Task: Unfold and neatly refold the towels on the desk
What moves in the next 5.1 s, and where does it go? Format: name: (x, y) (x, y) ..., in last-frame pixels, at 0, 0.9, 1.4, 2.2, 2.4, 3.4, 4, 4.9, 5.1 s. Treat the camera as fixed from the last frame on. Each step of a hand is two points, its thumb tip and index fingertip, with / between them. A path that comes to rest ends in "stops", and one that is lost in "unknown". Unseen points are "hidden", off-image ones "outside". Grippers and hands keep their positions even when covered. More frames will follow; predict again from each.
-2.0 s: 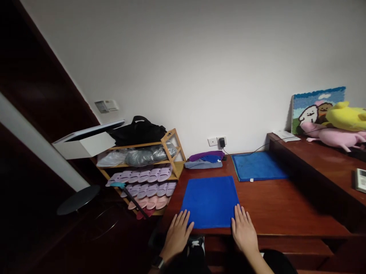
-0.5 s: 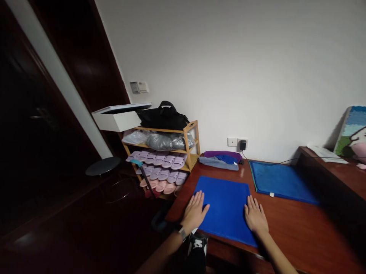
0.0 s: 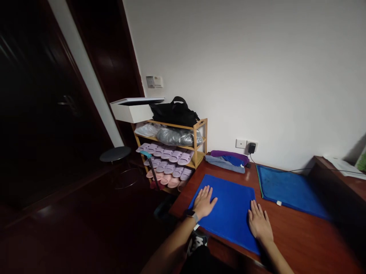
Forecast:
left hand: (218, 199)/(213, 188) (209, 198)/(204, 187) (241, 195)/(238, 186) (211, 182)/(209, 176) (215, 181)/(213, 175) (211, 186)/(208, 178) (222, 189)/(219, 180) (212, 194)/(209, 184) (212, 193)/(209, 184)
right hand: (250, 212)/(252, 202) (248, 198)/(251, 191) stops

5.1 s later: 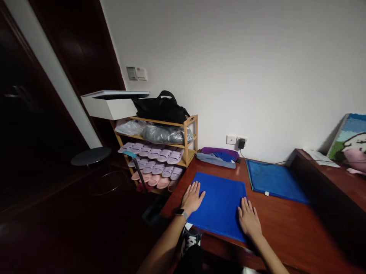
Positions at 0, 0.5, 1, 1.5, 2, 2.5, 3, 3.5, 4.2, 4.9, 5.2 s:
left hand: (204, 191)/(201, 182) (224, 206)/(222, 194) (192, 202)/(190, 191) (198, 201)/(196, 190) (226, 219)/(228, 203) (189, 213)/(190, 198) (188, 215)/(191, 199) (239, 192)/(237, 184) (204, 179)/(200, 173) (217, 183)/(214, 176) (203, 180)/(200, 174)
right hand: (239, 207)/(242, 198) (238, 211)/(243, 201) (239, 211)/(243, 201) (238, 229)/(238, 216) (237, 226)/(238, 213) (238, 229)/(239, 216) (238, 190)/(241, 184) stops

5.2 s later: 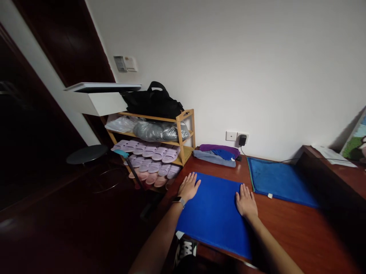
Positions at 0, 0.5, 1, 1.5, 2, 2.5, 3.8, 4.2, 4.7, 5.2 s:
towel stack with light blue top: (279, 181) (279, 181) (279, 181) (279, 181) (279, 181) (279, 181) (279, 181) (279, 178) (283, 197) (287, 213)
left hand: (199, 181)/(196, 174) (200, 181)/(196, 174) (230, 191)/(227, 181) (196, 179)/(194, 173) (232, 202)/(232, 188) (194, 192)/(191, 182) (188, 201)/(188, 189) (179, 201)/(182, 190) (176, 204)/(181, 193) (157, 232)/(167, 225)

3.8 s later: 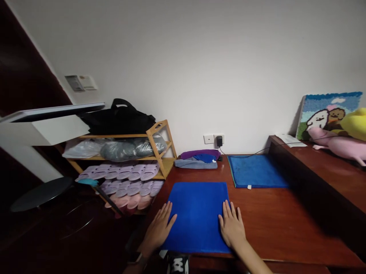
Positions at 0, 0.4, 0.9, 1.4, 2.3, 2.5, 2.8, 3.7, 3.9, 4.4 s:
royal blue square towel: (198, 213) (198, 213) (198, 213) (198, 213) (200, 253) (235, 265) (264, 222) (260, 186) (261, 184) (262, 189)
towel stack with light blue top: (256, 170) (256, 170) (259, 187) (264, 201) (264, 201) (264, 201) (264, 201) (264, 201) (264, 201) hidden
left hand: (174, 217)/(172, 203) (165, 219)/(167, 206) (161, 224)/(165, 210) (139, 261)/(152, 250) (118, 212)/(132, 202) (147, 213)/(158, 204) (205, 176)/(209, 175) (235, 210)/(238, 211) (235, 204)/(238, 206) (236, 220)/(238, 216)
right hand: (221, 214)/(224, 201) (242, 184)/(242, 176) (236, 210)/(238, 197) (217, 269)/(211, 245) (269, 205)/(250, 191) (320, 208)/(290, 188) (322, 176)/(305, 172) (300, 211)/(294, 209) (304, 207)/(299, 204) (278, 213)/(273, 203)

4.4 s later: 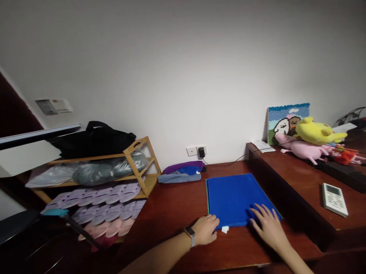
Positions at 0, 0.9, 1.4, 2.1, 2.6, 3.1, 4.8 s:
royal blue square towel: (238, 198) (234, 179) stops
long grey-blue towel: (179, 178) (179, 178) (179, 178) (178, 204) (178, 225) (173, 231) (220, 267)
left hand: (214, 234)/(217, 229) (136, 243)/(141, 231) (136, 247)/(142, 233) (134, 248)/(141, 235) (134, 245)/(141, 236) (186, 214)/(193, 209) (104, 205)/(111, 203)
right hand: (253, 219)/(250, 210) (230, 194)/(229, 187) (217, 185)/(217, 182) (188, 224)/(186, 218) (192, 220)/(192, 213) (191, 215)/(190, 211) (307, 195)/(307, 195)

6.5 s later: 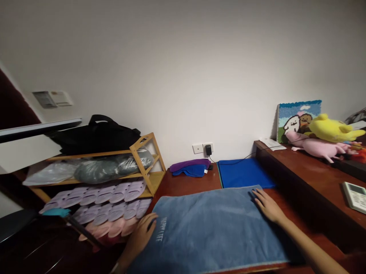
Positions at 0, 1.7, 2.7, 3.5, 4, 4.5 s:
long grey-blue towel: (212, 230) (215, 229) (215, 229) (209, 242) (214, 240) (213, 239)
left hand: (154, 221)/(159, 217) (160, 222)/(163, 211) (167, 211)/(167, 203) (161, 210)/(161, 208) (157, 206)/(158, 204) (162, 209)/(167, 203)
right hand: (256, 200)/(253, 193) (246, 178)/(247, 174) (257, 203)/(256, 196) unknown

